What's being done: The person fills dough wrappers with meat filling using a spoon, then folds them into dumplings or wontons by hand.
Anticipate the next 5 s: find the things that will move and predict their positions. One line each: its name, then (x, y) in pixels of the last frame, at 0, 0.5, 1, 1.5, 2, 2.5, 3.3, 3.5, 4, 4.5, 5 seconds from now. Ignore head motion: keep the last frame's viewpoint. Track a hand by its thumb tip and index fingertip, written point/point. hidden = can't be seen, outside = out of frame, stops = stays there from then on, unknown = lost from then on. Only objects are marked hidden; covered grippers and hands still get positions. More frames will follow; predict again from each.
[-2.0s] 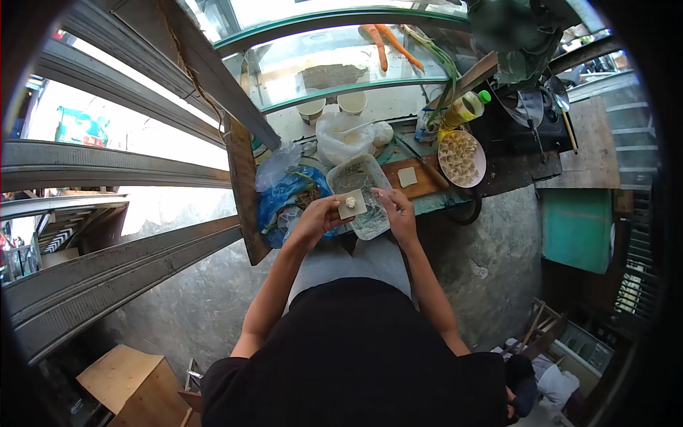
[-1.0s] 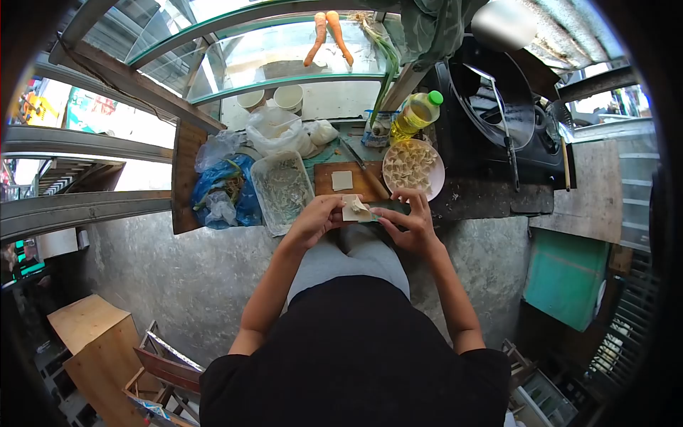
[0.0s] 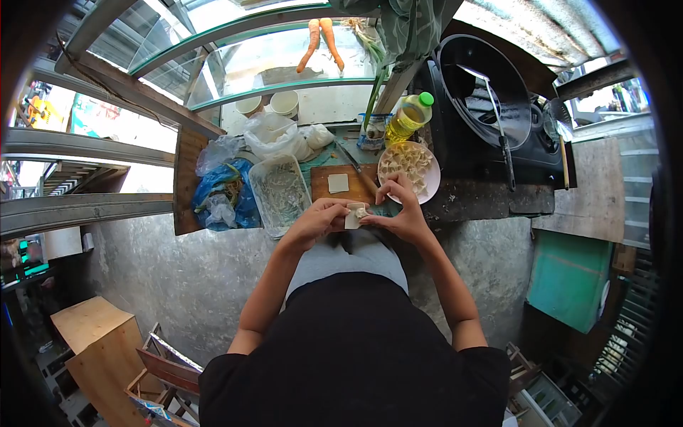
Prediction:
square dough wrapper (first wonton): (356, 216) (363, 219) (356, 217) (360, 217) (355, 199) (354, 195) (365, 218) (365, 221) (363, 227) (360, 230) (359, 222)
left hand: (348, 212)/(362, 209) (358, 225)/(374, 212) (351, 219)/(363, 204) (356, 214)/(366, 200) (348, 197)/(347, 177) (346, 196)/(349, 176) (359, 218)/(364, 198) (358, 218)/(364, 202) stops
right hand: (368, 219)/(375, 198) (369, 209)/(365, 200) (366, 212)/(363, 205) (375, 222)/(367, 208) (369, 210)/(368, 201) (366, 208)/(367, 198) (376, 209)/(375, 207) (377, 214)/(374, 212) (376, 230)/(370, 219) (372, 233)/(369, 224) (370, 229)/(368, 211)

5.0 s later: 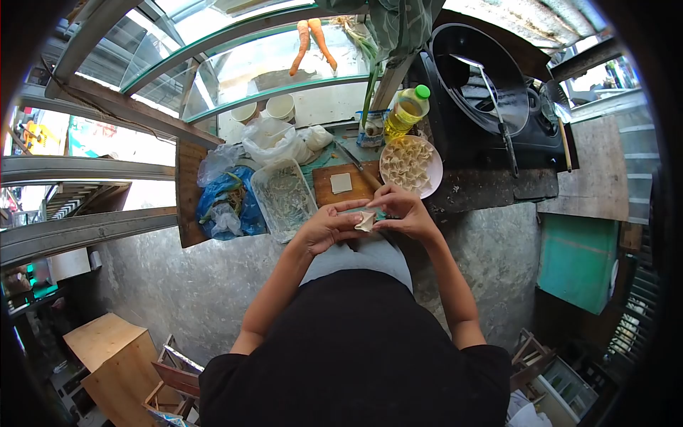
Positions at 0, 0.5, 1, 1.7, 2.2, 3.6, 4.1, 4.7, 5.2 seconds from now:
square dough wrapper (first wonton): (365, 221) (370, 201) (374, 209) (384, 227) (420, 202) (422, 186) hidden hidden hidden
square dough wrapper (second wonton): (341, 183) (341, 183) (341, 183) (341, 183) (341, 183) (341, 183) (338, 182) (311, 214) (267, 210)
metal spoon: hidden hidden hidden hidden hidden hidden (313, 224) (313, 224) (292, 204)
left hand: (362, 220)/(369, 204) (361, 200)/(369, 190) (367, 214)/(372, 202) (376, 227)/(382, 221) (410, 207)/(411, 182) (356, 203)/(350, 196) (305, 202)/(300, 194) (308, 213)/(305, 203) (261, 206)/(262, 205)
right hand: (376, 228)/(373, 209) (378, 210)/(380, 200) (382, 215)/(383, 206) (388, 234)/(391, 226) (425, 210)/(428, 204) (412, 180)/(415, 175) (340, 186)/(337, 171) (312, 210)/(317, 204) (300, 214)/(301, 214)

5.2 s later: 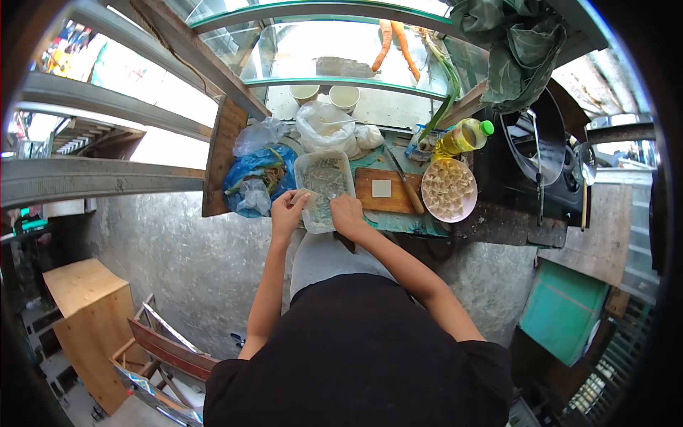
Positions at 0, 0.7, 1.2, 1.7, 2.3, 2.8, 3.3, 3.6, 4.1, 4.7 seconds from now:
square dough wrapper (second wonton): (306, 199) (308, 172) (308, 173) (314, 175) (315, 176) (314, 175) (303, 184) (311, 193) (310, 190) (289, 181)
metal spoon: (332, 197) (338, 177) (334, 172) (338, 175) (340, 184) (339, 178) (336, 200) (329, 205) (330, 216) (339, 207)
left hand: (305, 193)/(305, 193) (308, 173)/(309, 163) (306, 172)/(307, 165) (312, 173)/(314, 167) (313, 174)/(314, 168) (311, 171)/(316, 169) (293, 180)/(301, 178) (301, 191)/(313, 189) (296, 189)/(308, 185) (275, 180)/(288, 173)
right hand: (338, 209)/(338, 210) (334, 193)/(341, 191) (334, 180)/(337, 179) (337, 190)/(343, 184) (341, 194)/(349, 190) (339, 194)/(341, 195) (344, 217)/(338, 213) (335, 224)/(334, 215) (336, 231)/(333, 223) (339, 213)/(347, 220)

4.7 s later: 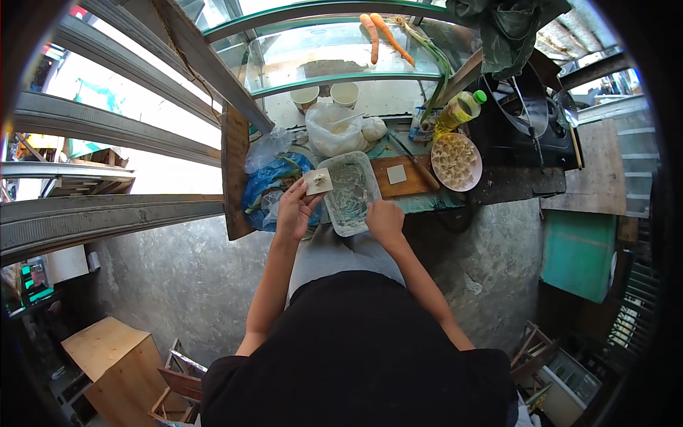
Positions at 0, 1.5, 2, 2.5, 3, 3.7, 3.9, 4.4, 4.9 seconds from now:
square dough wrapper (second wonton): (317, 181) (349, 195) (357, 190) (361, 196) (364, 188) (371, 183) (372, 182) (373, 186) (402, 186)
metal spoon: (366, 199) (369, 217) stops
left hand: (304, 183)/(314, 174) (340, 187)/(351, 186) (343, 177)/(359, 182) (355, 186)/(365, 190) (353, 179)/(360, 180) (364, 181)/(371, 176) (362, 183)/(368, 178) (365, 186)/(372, 180) (394, 187)/(398, 182)
right hand: (369, 204)/(376, 209) (370, 212)/(361, 201) (370, 196)/(375, 190) (375, 198)/(374, 188) (378, 207)/(371, 195) (380, 192)/(387, 188) (379, 191)/(388, 186) (380, 196)/(383, 186) (411, 195)/(413, 183)

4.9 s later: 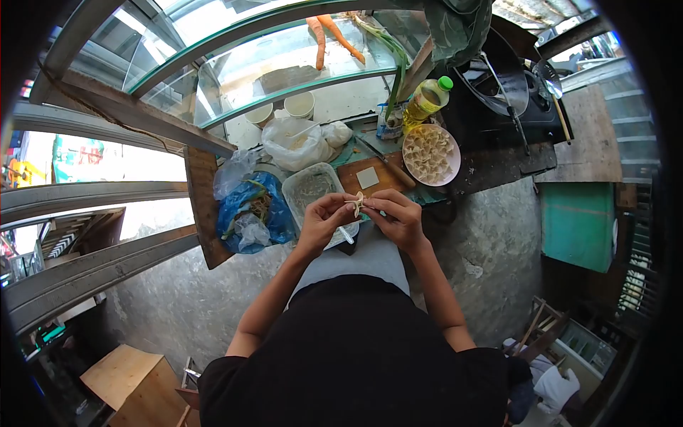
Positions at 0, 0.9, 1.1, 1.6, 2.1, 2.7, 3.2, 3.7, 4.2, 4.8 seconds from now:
square dough wrapper (second wonton): (359, 203) (472, 160) hidden hidden hidden hidden hidden hidden hidden hidden
square dough wrapper (third): (367, 177) (367, 177) (367, 177) (367, 177) (367, 177) (369, 181) (321, 223) (285, 219) (282, 196) (287, 187)
metal spoon: (344, 232) (344, 232) (344, 232) (344, 232) (344, 232) (344, 232) (344, 232) (332, 218) (320, 204) (325, 191)
left hand: (350, 205)/(355, 198) (464, 172)/(458, 153) (447, 170)/(444, 157) (423, 196)/(416, 187) (400, 201)/(400, 202) (288, 216)/(296, 217) (322, 230)/(321, 226) (282, 222)/(289, 221) (272, 195)/(276, 194) (274, 184)/(283, 188)
right hand: (368, 211)/(367, 200) (480, 163)/(480, 159) (467, 159)/(467, 157) (462, 161)/(462, 161) (435, 185)/(440, 188) (377, 178)/(377, 174) (337, 217)/(340, 215) (334, 220)/(335, 224) (330, 214)/(328, 215) (329, 203)/(327, 202)

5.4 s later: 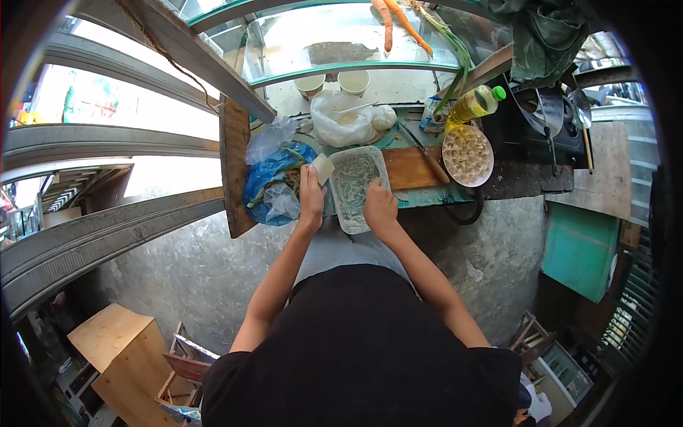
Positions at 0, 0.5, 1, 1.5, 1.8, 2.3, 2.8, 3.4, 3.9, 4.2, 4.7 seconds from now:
metal spoon: (372, 180) (361, 183) (349, 187) (348, 171) (352, 187) (349, 163) (353, 159) (350, 163) (353, 179) (353, 166) (354, 177)
right hand: (374, 193)/(375, 190) (359, 200)/(359, 195) (355, 202)/(354, 196) (352, 186)/(351, 182) (362, 200)/(358, 196) (356, 180)/(355, 175) (359, 176)/(358, 171) (352, 181)/(352, 176) (362, 193)/(361, 190) (358, 175)/(357, 175) (359, 189)/(358, 185)

